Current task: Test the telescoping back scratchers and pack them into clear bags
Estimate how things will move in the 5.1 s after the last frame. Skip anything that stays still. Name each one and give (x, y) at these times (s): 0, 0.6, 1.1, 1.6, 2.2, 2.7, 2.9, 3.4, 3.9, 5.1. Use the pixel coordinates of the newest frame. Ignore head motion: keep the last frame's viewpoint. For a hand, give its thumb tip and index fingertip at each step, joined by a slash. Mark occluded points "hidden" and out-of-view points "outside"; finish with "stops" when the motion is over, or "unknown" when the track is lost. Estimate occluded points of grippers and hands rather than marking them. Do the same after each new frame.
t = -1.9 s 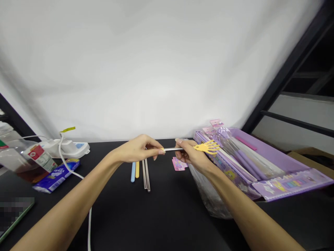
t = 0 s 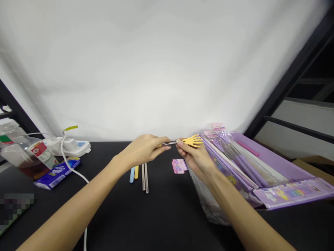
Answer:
yellow telescoping back scratcher: (170, 143) (176, 140) (184, 135) (175, 133) (180, 131) (177, 130) (170, 133) (170, 135) (175, 132) (169, 132)
left hand: (170, 149)/(170, 144) (164, 145)/(159, 148) (136, 136)/(137, 136) (134, 136)/(135, 134) (126, 131)/(127, 131) (145, 130)/(144, 132) (161, 134)/(159, 138) (163, 139)/(156, 146) (122, 130)/(123, 131) (146, 137)/(143, 141)
right hand: (177, 141)/(178, 140) (203, 125)/(198, 134) (252, 123)/(234, 133) (246, 122)/(227, 129) (269, 124)/(248, 128) (230, 120)/(229, 130) (201, 127)/(199, 132) (198, 125)/(195, 130) (258, 126)/(248, 130) (213, 122)/(211, 128)

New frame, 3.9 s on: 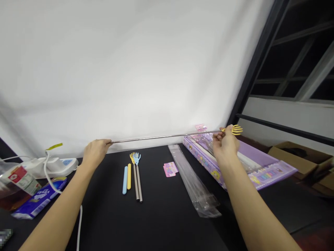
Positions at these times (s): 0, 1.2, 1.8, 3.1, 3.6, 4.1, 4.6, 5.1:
yellow telescoping back scratcher: (163, 137) (157, 139) (165, 135) (157, 151) (154, 150) (151, 158) (152, 158) (154, 163)
clear plastic bag: hidden hidden hidden hidden hidden (192, 180) (190, 179) (189, 144)
left hand: (112, 142)/(112, 143) (136, 146)/(133, 151) (122, 140)/(122, 139) (161, 152)/(155, 162) (158, 154)/(157, 157) (158, 160)/(152, 166) (159, 161)/(155, 166) (163, 167)/(159, 175)
right hand: (230, 124)/(223, 129) (193, 125)/(193, 130) (222, 122)/(216, 127) (168, 141)/(168, 146) (177, 134)/(169, 137) (183, 163)/(182, 158) (186, 157)/(182, 152) (195, 130)/(195, 132)

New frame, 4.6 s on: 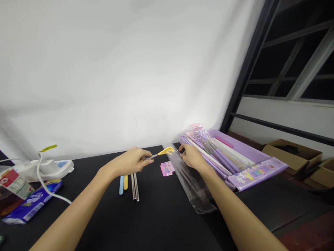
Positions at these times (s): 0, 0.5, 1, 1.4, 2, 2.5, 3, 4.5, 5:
yellow telescoping back scratcher: (148, 158) (150, 163) (145, 156) (145, 164) (145, 162) (147, 162) (144, 148) (145, 156) (139, 154)
clear plastic bag: (187, 178) (185, 143) (194, 125) (193, 128) (194, 130) (192, 131) (181, 129) (208, 130) (213, 129)
left hand: (155, 161)/(151, 166) (159, 166)/(155, 174) (153, 157)/(154, 159) (152, 165)/(152, 168) (150, 164)/(150, 168) (152, 164)/(152, 167) (158, 148)/(153, 151) (152, 157)/(152, 163) (147, 155)/(140, 164)
right hand: (182, 156)/(178, 151) (190, 129)/(190, 131) (193, 128)/(195, 127) (192, 129)/(196, 127) (192, 129)/(197, 127) (190, 130)/(194, 129) (185, 132)/(189, 134) (174, 138)/(173, 144) (179, 134)/(176, 141)

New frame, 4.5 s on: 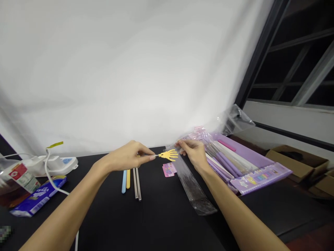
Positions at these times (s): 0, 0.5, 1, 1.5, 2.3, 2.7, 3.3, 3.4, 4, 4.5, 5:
yellow telescoping back scratcher: (149, 156) (143, 154) (146, 152) (156, 151) (171, 147) (172, 146) (179, 146) (178, 146) (178, 146) (174, 151) (163, 156)
clear plastic bag: (211, 132) (217, 131) (208, 135) (202, 136) (199, 141) (192, 143) (186, 144) (185, 144) (180, 145) (178, 147) (165, 154)
left hand: (156, 157)/(155, 163) (150, 154)/(143, 163) (153, 153)/(151, 157) (160, 152)/(155, 149) (155, 152)/(158, 144) (156, 158)/(159, 147) (158, 153)/(151, 153) (158, 153)/(150, 153) (157, 157)/(157, 148) (161, 167)/(158, 170) (146, 169)/(139, 173)
right hand: (177, 140)/(176, 145) (183, 136)/(179, 142) (180, 137)/(177, 143) (177, 139)/(174, 142) (176, 138)/(174, 140) (176, 138)/(174, 141) (171, 143)/(170, 144) (171, 142)/(169, 144) (169, 144)/(168, 145) (162, 153)/(163, 150) (185, 133)/(182, 137)

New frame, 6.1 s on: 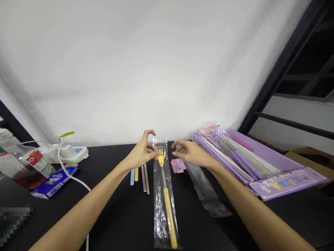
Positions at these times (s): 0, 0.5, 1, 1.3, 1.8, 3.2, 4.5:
yellow telescoping back scratcher: (165, 188) (166, 196) (167, 201) (169, 204) (171, 209) (172, 207) (169, 206)
clear plastic bag: (164, 192) (165, 196) (166, 200) (168, 202) (169, 204) (170, 204) (167, 207)
pink label card: (177, 165) (177, 164) (178, 159) (175, 151) (172, 145) (169, 145) (168, 149)
left hand: (164, 153)/(157, 140) (163, 160)/(163, 140) (165, 165)/(164, 142) (167, 166)/(166, 141) (170, 167)/(168, 137) (170, 163)/(164, 131) (172, 163)/(165, 146)
right hand: (171, 154)/(171, 151) (176, 171)/(175, 160) (176, 166)/(171, 156) (174, 152)/(171, 152) (179, 145)/(173, 142) (174, 150)/(173, 142) (174, 149)/(177, 141)

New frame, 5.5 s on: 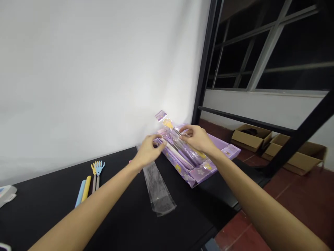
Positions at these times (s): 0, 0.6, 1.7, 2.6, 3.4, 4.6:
yellow telescoping back scratcher: (186, 144) (179, 148) (170, 152) stops
clear plastic bag: (185, 144) (178, 146) (169, 151) stops
pink label card: (161, 115) (160, 128) stops
blue-claw metal back scratcher: (77, 206) (77, 206) (77, 206) (106, 187) (110, 166) (116, 160)
blue handle grip: (44, 225) (44, 225) (44, 225) (63, 203) (48, 213) (16, 212)
left hand: (166, 141)/(161, 135) (162, 150)/(162, 145) (92, 187)/(92, 185) (104, 190)/(107, 180) (96, 181)/(96, 172) (97, 182)/(100, 174)
right hand: (179, 138)/(178, 134) (179, 140)/(179, 143) (99, 202)/(90, 200) (119, 190)/(116, 175) (120, 152)/(123, 159) (132, 138)/(127, 155)

